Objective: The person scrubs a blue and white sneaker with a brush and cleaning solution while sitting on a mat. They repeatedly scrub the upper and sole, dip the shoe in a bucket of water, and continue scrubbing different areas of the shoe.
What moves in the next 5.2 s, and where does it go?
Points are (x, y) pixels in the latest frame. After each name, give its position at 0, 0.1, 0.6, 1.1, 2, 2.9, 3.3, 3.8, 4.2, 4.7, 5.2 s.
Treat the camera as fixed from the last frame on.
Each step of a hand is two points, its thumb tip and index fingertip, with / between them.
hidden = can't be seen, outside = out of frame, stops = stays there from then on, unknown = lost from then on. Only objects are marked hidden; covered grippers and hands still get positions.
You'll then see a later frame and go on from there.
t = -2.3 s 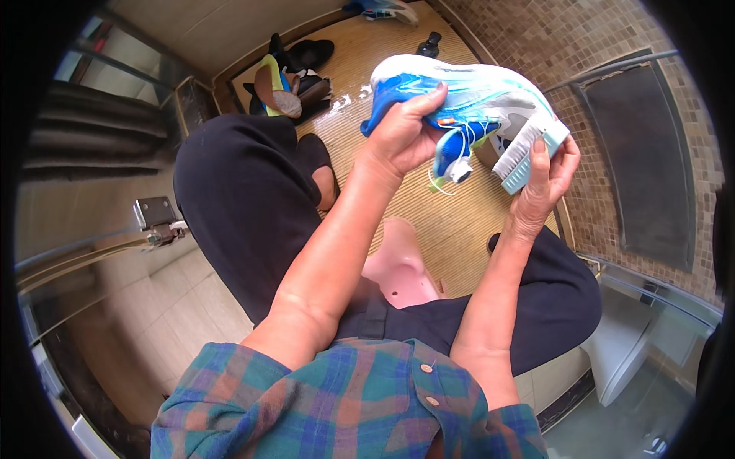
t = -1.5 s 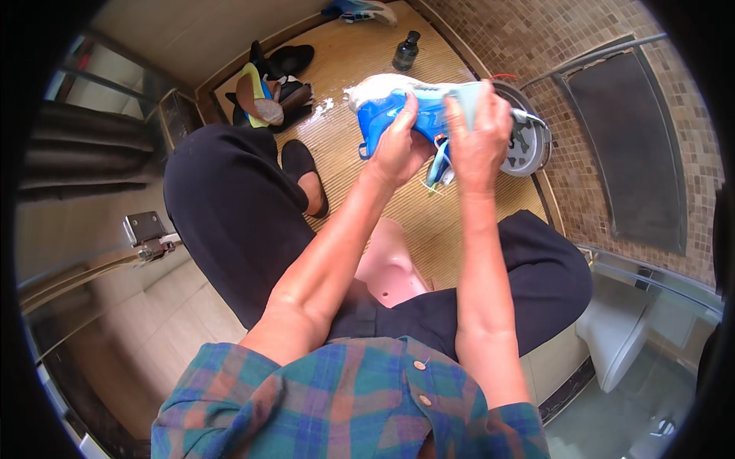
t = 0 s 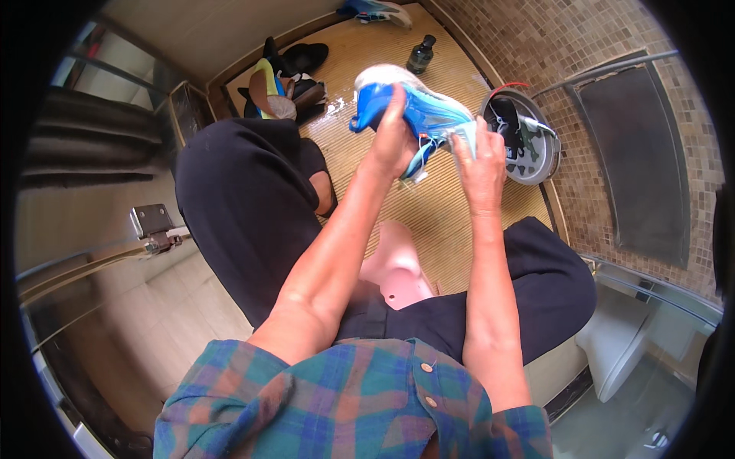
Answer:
blue and white sneaker: (416, 111) (409, 103) (430, 106) (425, 123) (421, 121) (435, 158) (414, 153) (429, 153) (406, 160) (413, 134) (423, 125)
pale blue scrub brush: (465, 140) (471, 154) (444, 127) (443, 151) (445, 132) (442, 83) (451, 129) (453, 103) (434, 128) (433, 136) (479, 137)
left hand: (393, 80)/(440, 90) (427, 93)/(437, 103) (416, 89)/(457, 104) (382, 80)/(440, 86) (400, 88)/(439, 96) (423, 99)/(449, 110) (401, 97)/(417, 104) (429, 109)/(440, 112) (400, 92)/(449, 114) (387, 87)/(444, 105) (439, 114)/(442, 121)
right hand: (453, 139)/(481, 120) (463, 136)/(487, 122) (424, 125)/(471, 99) (428, 144)/(466, 123) (423, 135)/(457, 103) (428, 89)/(441, 61) (433, 129)/(457, 104) (445, 106)/(452, 81) (411, 129)/(429, 101) (412, 137)/(431, 110) (484, 117)/(483, 109)

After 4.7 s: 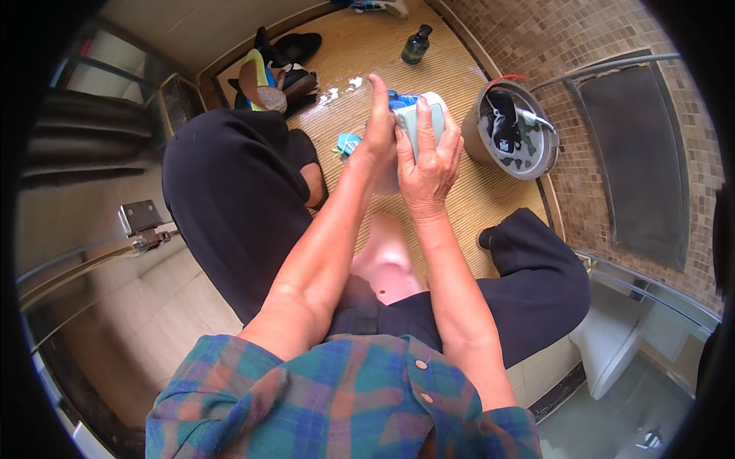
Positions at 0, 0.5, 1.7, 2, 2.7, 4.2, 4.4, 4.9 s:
blue and white sneaker: (400, 126) (411, 117) (400, 138) (387, 133) (395, 131) (395, 134) (396, 135) (400, 147)
pale blue scrub brush: (420, 129) (470, 129) (459, 170) (426, 152) (432, 142) (410, 154) (416, 145) (412, 164)
left hand: (373, 78)/(433, 96) (428, 105)/(431, 113) (406, 130)/(416, 130) (403, 125)/(416, 130) (411, 123)/(429, 132) (381, 120)/(404, 133) (387, 128)/(404, 143) (389, 146)/(407, 156)
right hand: (398, 130)/(418, 102) (475, 109)/(474, 101) (465, 152)/(471, 144) (413, 155)/(433, 130) (415, 145)/(429, 122) (396, 156)/(408, 134) (402, 148)/(414, 131) (402, 165)/(413, 147)

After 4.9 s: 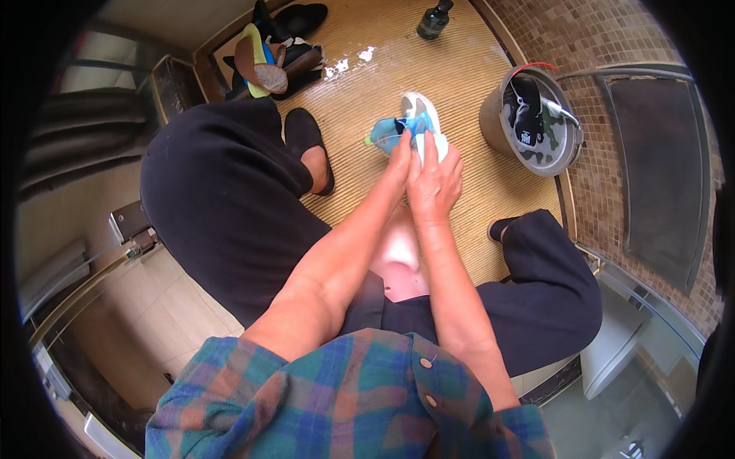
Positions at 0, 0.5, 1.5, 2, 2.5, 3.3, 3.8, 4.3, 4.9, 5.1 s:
blue and white sneaker: (418, 129) (415, 132) (414, 149) (411, 138) (405, 144) (424, 102) (427, 94) (446, 130) (442, 135) (441, 136)
pale blue scrub brush: (431, 151) (427, 152) (423, 144) (401, 154) (432, 139) (458, 118) (462, 149) (473, 79) (471, 91) (464, 106)
left hand: (406, 127)/(424, 139) (398, 135)/(411, 156) (394, 129)/(416, 142) (384, 131)/(408, 136) (402, 135)/(399, 126) (428, 107)/(431, 95) (419, 91)/(425, 74) (424, 77)/(457, 84) (409, 72)/(472, 100) (394, 70)/(465, 95)
right hand: (419, 152)/(433, 133) (415, 154)/(426, 134) (410, 146)/(419, 126) (393, 162)/(397, 137) (438, 124)/(442, 113) (440, 118)/(461, 99) (455, 138)/(475, 116) (450, 89)/(468, 57) (456, 96)/(477, 71) (450, 106)/(474, 80)

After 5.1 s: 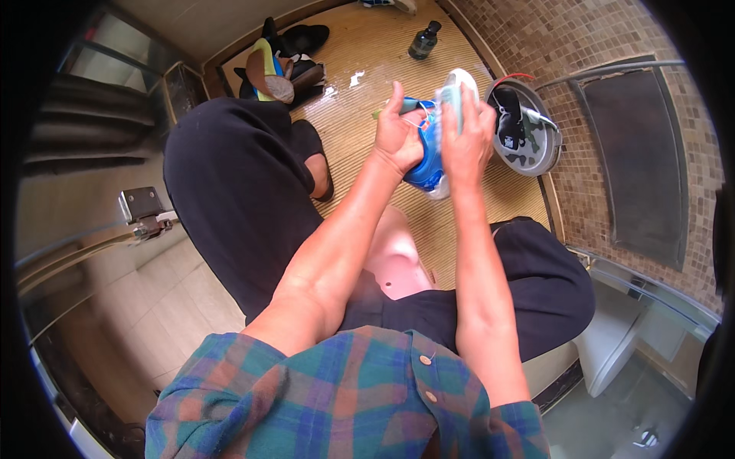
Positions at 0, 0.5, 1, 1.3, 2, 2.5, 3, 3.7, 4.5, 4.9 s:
blue and white sneaker: (434, 138) (454, 143) (455, 139) (445, 110) (427, 106) (430, 113) (419, 131) (391, 104) (402, 96) (401, 105)
pale blue scrub brush: (452, 110) (495, 109) (490, 123) (450, 138) (457, 164) (457, 167) (445, 166) (420, 124) (422, 167) (421, 152)
left hand: (392, 81)/(453, 102) (446, 103)/(452, 116) (447, 107)/(462, 116) (412, 86)/(448, 94) (386, 74)/(434, 79) (393, 74)/(438, 84) (464, 140)/(448, 134) (444, 129)/(412, 110) (387, 82)/(386, 71) (376, 140)/(381, 131)
right hand: (441, 111)/(460, 88) (479, 99)/(499, 84) (472, 117)/(498, 100) (440, 137)/(466, 113) (448, 156)/(463, 135) (460, 154)/(474, 138) (438, 154)/(435, 147) (417, 126)/(407, 124) (436, 152)/(429, 151) (433, 139)/(427, 137)

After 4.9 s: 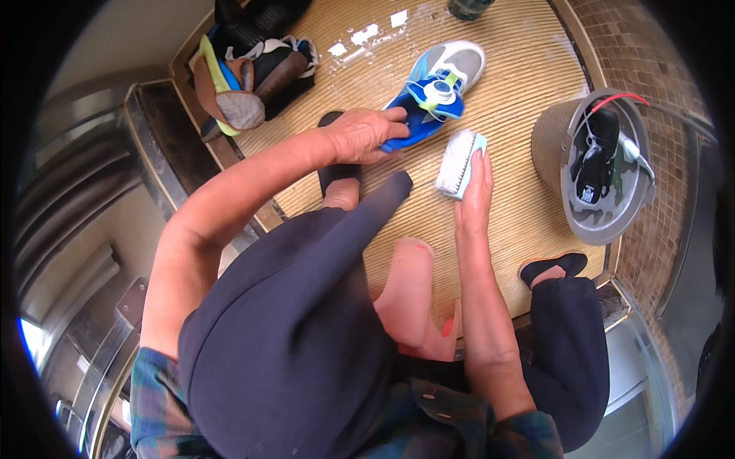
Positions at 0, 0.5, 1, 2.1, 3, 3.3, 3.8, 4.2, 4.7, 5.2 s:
blue and white sneaker: (433, 95) (430, 62) (422, 77) (442, 124) (439, 133) (445, 127) stops
pale blue scrub brush: (461, 164) (448, 104) (451, 111) (487, 123) (449, 93) (458, 80) (462, 73) (450, 90) (446, 107) (495, 96)
left hand: (394, 154)/(403, 137) (431, 123)/(434, 113) (424, 146)/(431, 124) (446, 85)/(451, 90) (420, 84)/(438, 90) (430, 94)/(444, 95) (442, 114)/(451, 104) (442, 117)/(446, 112) (442, 125)/(448, 103) (436, 113)/(444, 97)
right hand: (480, 151)/(473, 138) (433, 108)/(452, 72) (445, 99)/(464, 69) (489, 108)/(499, 94) (434, 95)/(446, 68) (449, 69)/(464, 50) (455, 72)/(467, 50) (436, 90)/(448, 66) (435, 102)/(447, 71) (491, 79)/(511, 64)

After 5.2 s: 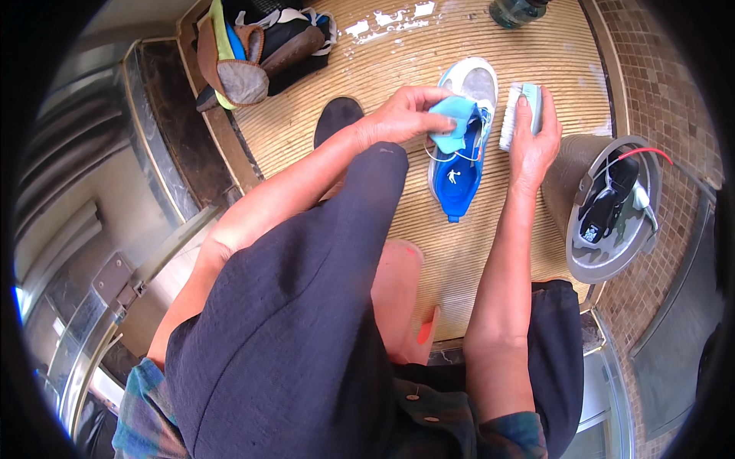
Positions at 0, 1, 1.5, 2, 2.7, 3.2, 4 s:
blue and white sneaker: (463, 138) (463, 140) (467, 116) (468, 112) stops
pale blue scrub brush: (520, 116) (500, 159) (501, 150) (493, 154) (480, 168) (476, 167) (472, 174)
left hand: (457, 122)/(468, 105) (444, 176)/(447, 119) (452, 115)/(442, 101) (458, 112)/(454, 97) (454, 113)/(476, 83) (475, 116)/(512, 93) (483, 112)/(515, 91)
right hand: (521, 98)/(544, 87) (508, 147)/(527, 138) (515, 140)/(524, 130) (493, 145)/(505, 120) (474, 155)/(515, 129) (468, 163)/(499, 129) (471, 173)/(491, 134)

